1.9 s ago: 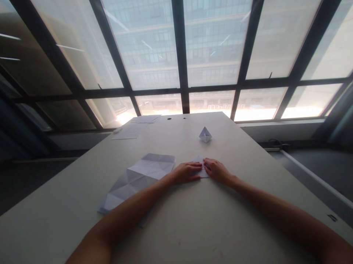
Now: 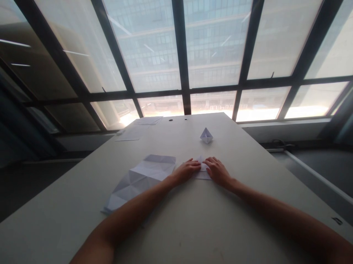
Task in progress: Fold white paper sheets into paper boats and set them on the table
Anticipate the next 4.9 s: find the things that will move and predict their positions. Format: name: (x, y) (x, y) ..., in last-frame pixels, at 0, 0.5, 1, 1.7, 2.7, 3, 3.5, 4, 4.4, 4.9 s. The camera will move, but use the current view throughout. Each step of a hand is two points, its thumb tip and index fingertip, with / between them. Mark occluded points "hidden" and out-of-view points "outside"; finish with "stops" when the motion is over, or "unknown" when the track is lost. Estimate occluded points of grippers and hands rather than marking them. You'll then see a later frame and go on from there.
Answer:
left hand: (197, 170)/(203, 169) (202, 180)/(208, 167) stops
right hand: (207, 168)/(201, 163) (206, 168)/(202, 159) (219, 168)/(213, 156) (207, 171)/(200, 161) (204, 175)/(200, 161) (206, 178)/(200, 162) (205, 178)/(199, 164) (210, 164)/(204, 163) (214, 168)/(199, 163) (219, 161)/(212, 158)

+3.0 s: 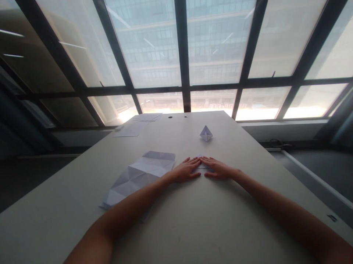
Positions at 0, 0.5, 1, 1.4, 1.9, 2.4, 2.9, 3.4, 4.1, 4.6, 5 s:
white paper being folded: (202, 168) (202, 166) (201, 162) (201, 160) (202, 160) (200, 160) (202, 161) (201, 161) (201, 159) stops
right hand: (206, 176)/(199, 159) (204, 175)/(198, 161) (210, 162)/(203, 161) (214, 166)/(199, 160) (219, 159)/(212, 156) (203, 168)/(198, 158) (209, 165)/(204, 156) (210, 163)/(209, 155) (205, 165)/(204, 152) (206, 164)/(205, 150) (209, 159)/(207, 157)

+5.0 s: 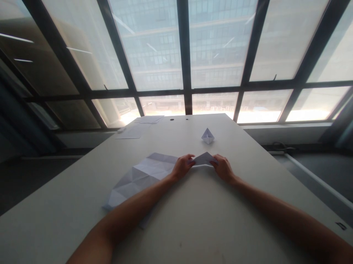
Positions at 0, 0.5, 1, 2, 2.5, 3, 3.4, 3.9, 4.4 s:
left hand: (195, 162)/(195, 157) (194, 157)/(194, 159) (195, 163)/(195, 161) (195, 164)/(195, 162) (196, 160)/(196, 165) (194, 160)/(194, 158) (195, 160)/(195, 160) (196, 162)/(196, 163) (195, 162)/(196, 163)

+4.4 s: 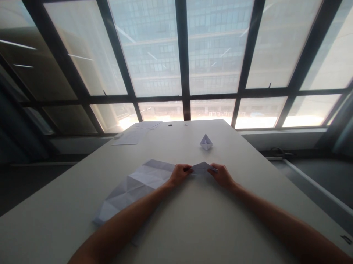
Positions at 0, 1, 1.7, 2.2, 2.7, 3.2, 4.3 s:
white paper being folded: (201, 169) (201, 166) (200, 164) (201, 165) (200, 163) (199, 161) (202, 162)
left hand: (194, 170)/(195, 171) (192, 168)/(193, 168) (191, 166)/(191, 166) (190, 166)/(190, 166) (190, 165)/(190, 165) (189, 164)/(189, 164) (191, 167)/(192, 167)

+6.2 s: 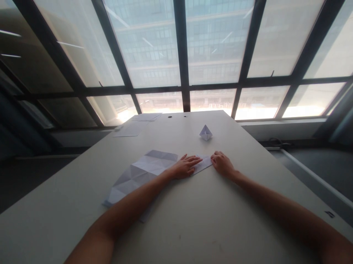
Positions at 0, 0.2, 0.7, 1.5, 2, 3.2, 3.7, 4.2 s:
left hand: (194, 170)/(203, 161) (196, 171)/(203, 165) (199, 176)/(207, 164) (200, 176)/(206, 163) (200, 177)/(208, 165) (199, 187)/(206, 162) (200, 176)/(205, 164) (197, 165)/(201, 160)
right hand: (212, 159)/(212, 161) (208, 162)/(207, 164) (205, 164)/(201, 160) (207, 162)/(209, 154) (207, 163)/(204, 156) (199, 181)/(201, 157) (204, 164)/(202, 156) (205, 165)/(204, 156)

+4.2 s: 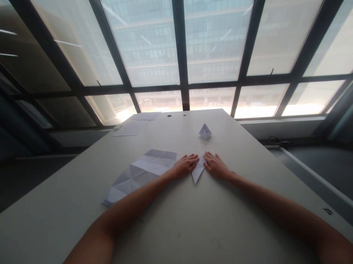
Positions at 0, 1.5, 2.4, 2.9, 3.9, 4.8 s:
white paper being folded: (199, 168) (197, 168) (200, 159) stops
left hand: (196, 164)/(201, 159) (197, 166)/(201, 158) (198, 167)/(198, 156) (198, 166)/(198, 157) (196, 163)/(198, 157) (190, 155)/(192, 147)
right hand: (204, 164)/(203, 155) (203, 165)/(200, 157) (202, 164)/(205, 156) (203, 163)/(205, 157) (204, 163)/(205, 159) (210, 158)/(206, 156)

